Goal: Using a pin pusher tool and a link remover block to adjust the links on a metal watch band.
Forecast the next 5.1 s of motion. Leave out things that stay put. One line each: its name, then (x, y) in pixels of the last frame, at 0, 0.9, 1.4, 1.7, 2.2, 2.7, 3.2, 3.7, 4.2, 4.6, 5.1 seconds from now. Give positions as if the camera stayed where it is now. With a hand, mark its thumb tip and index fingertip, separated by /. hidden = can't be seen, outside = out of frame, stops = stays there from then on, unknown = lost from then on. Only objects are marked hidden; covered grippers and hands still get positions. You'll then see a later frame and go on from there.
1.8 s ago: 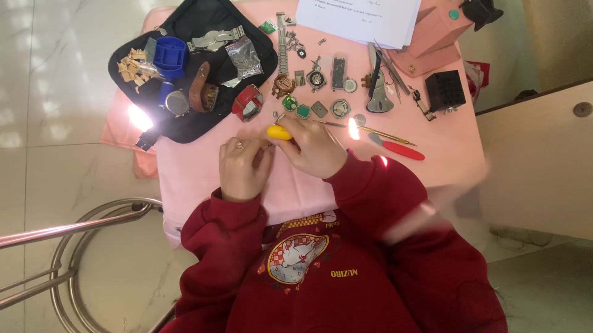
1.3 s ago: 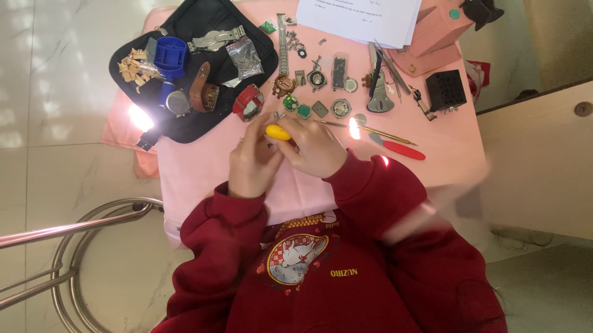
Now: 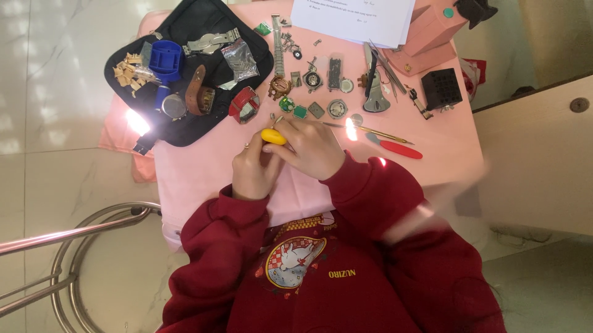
small white-tipped watchmaker's hammer: hidden (307, 151) (307, 151) (307, 151) (307, 151) (307, 151) (319, 149) (318, 152) (310, 161) stops
right hand: (269, 146)/(276, 130) (360, 6)/outside (373, 38)/outside (383, 2)/outside outside (312, 181)/(321, 162) (331, 162)/(328, 152) (338, 166)/(336, 161) (334, 169)/(329, 163) stops

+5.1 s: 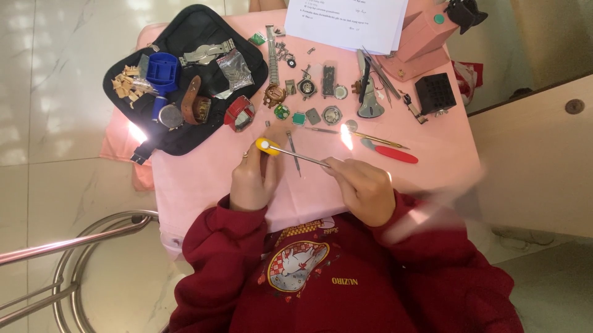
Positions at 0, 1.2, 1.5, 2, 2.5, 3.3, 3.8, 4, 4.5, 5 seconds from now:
yellow-handled pin pusher: (268, 146) (267, 145) (268, 146) (270, 148) (270, 150) (266, 146) (266, 144) (263, 145) (259, 143) (255, 139)
small white-tipped watchmaker's hammer: (303, 157) (307, 158) (311, 153) (323, 154) hidden hidden hidden hidden hidden (316, 155)
left hand: (272, 157)/(263, 139) (272, 157)/(263, 140) (272, 156)/(263, 139) (274, 157)/(265, 140) (274, 160)/(264, 142) (263, 161)/(260, 153) (262, 162)/(261, 155) (260, 166)/(261, 154) (268, 161)/(252, 123) (264, 150)/(262, 119)
right hand: (328, 167)/(324, 161) (334, 167)/(328, 161) (337, 165)/(331, 159) (339, 166)/(338, 160) (260, 171)/(261, 133) (259, 152)/(256, 134) (257, 150)/(254, 130) (254, 155)/(250, 131) (250, 156)/(252, 110) (309, 156)/(316, 134)

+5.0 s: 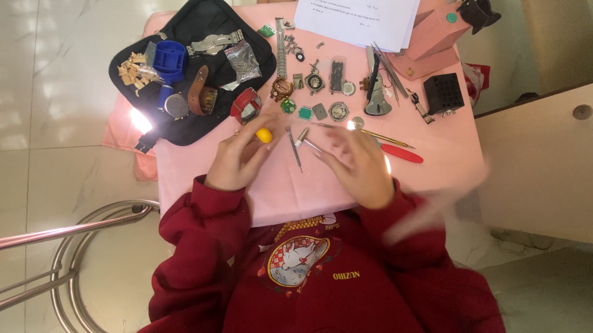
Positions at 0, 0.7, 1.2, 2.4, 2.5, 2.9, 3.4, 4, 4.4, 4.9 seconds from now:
yellow-handled pin pusher: (264, 135) (269, 138) (267, 137) (265, 139) (265, 139) (266, 139) (259, 132) (238, 126) (230, 126) (288, 146)
small white-tipped watchmaker's hammer: (324, 154) (334, 154) (305, 146) (301, 147) (301, 148) (300, 150) (306, 133) (303, 140) (310, 144) (313, 157)
short metal watch band link section: hidden hidden hidden hidden hidden hidden hidden (266, 148) (259, 147) (278, 172)
left hand: (273, 147)/(273, 115) (275, 151)/(273, 117) (271, 154)/(265, 124) (270, 154)/(265, 125) (272, 153)/(267, 125) (272, 153)/(268, 125) (270, 148)/(263, 122) (250, 131)/(244, 119) (243, 131)/(226, 117) (289, 165)/(281, 134)
right hand: (317, 155)/(326, 133) (347, 168)/(348, 166) (326, 156)/(320, 151) (324, 157)/(318, 152) (322, 157)/(316, 154) (321, 157)/(313, 156) (325, 147)/(318, 143) (324, 148)/(314, 150) (326, 150)/(321, 150) (285, 163)/(295, 117)

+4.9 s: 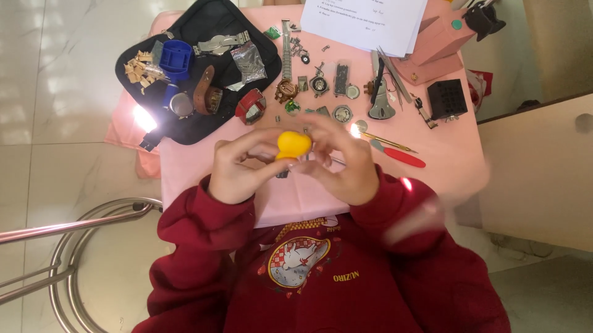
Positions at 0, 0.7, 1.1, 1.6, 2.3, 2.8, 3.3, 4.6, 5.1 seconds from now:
yellow-handled pin pusher: (293, 146) (306, 148) (309, 147) (304, 140) (292, 154) (291, 154) (290, 151) (287, 162) (288, 162)
small white-tipped watchmaker's hammer: (326, 160) (326, 160) (326, 160) (326, 160) (326, 160) (326, 160) (326, 160) (350, 147) (337, 173)
short metal watch band link section: (283, 172) (283, 176) (285, 176) (289, 158) hidden hidden hidden hidden hidden
left hand: (293, 165)/(286, 134) (277, 159)/(283, 131) (277, 164)/(282, 136) (286, 170)/(275, 139) (295, 173)/(286, 142) (286, 174)/(280, 142) (292, 167)/(272, 132) (297, 172)/(284, 144) (298, 172)/(286, 146)
right hand: (290, 163)/(301, 118) (312, 150)/(310, 127) (318, 149)/(316, 126) (299, 141)/(305, 124) (288, 156)/(288, 143) (283, 161)/(282, 141) (282, 158)/(286, 134) (370, 168)/(360, 169) (361, 183)/(358, 181)

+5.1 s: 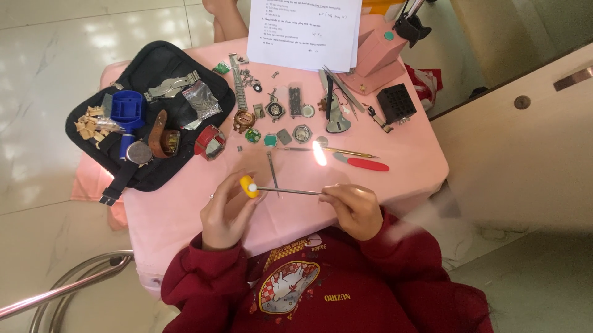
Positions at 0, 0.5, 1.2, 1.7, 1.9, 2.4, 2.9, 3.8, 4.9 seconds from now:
right hand: (324, 194)/(322, 192) (322, 197)/(322, 193) (327, 190)/(325, 187) (319, 193)/(316, 190) (324, 198)/(321, 194) (325, 192)/(321, 192) (327, 190)/(324, 189) (325, 189)/(322, 189) (327, 186)/(333, 209)

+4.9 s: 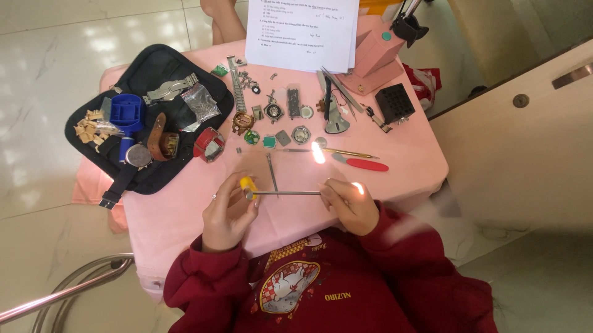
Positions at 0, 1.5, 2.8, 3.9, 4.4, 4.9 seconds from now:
small white-tipped watchmaker's hammer: (289, 192) (288, 193) (296, 183) (295, 193) (297, 204) (301, 200)
right hand: (324, 186)/(331, 209) (323, 184)/(332, 211) (327, 181)/(326, 192) (332, 190)/(330, 192) stops

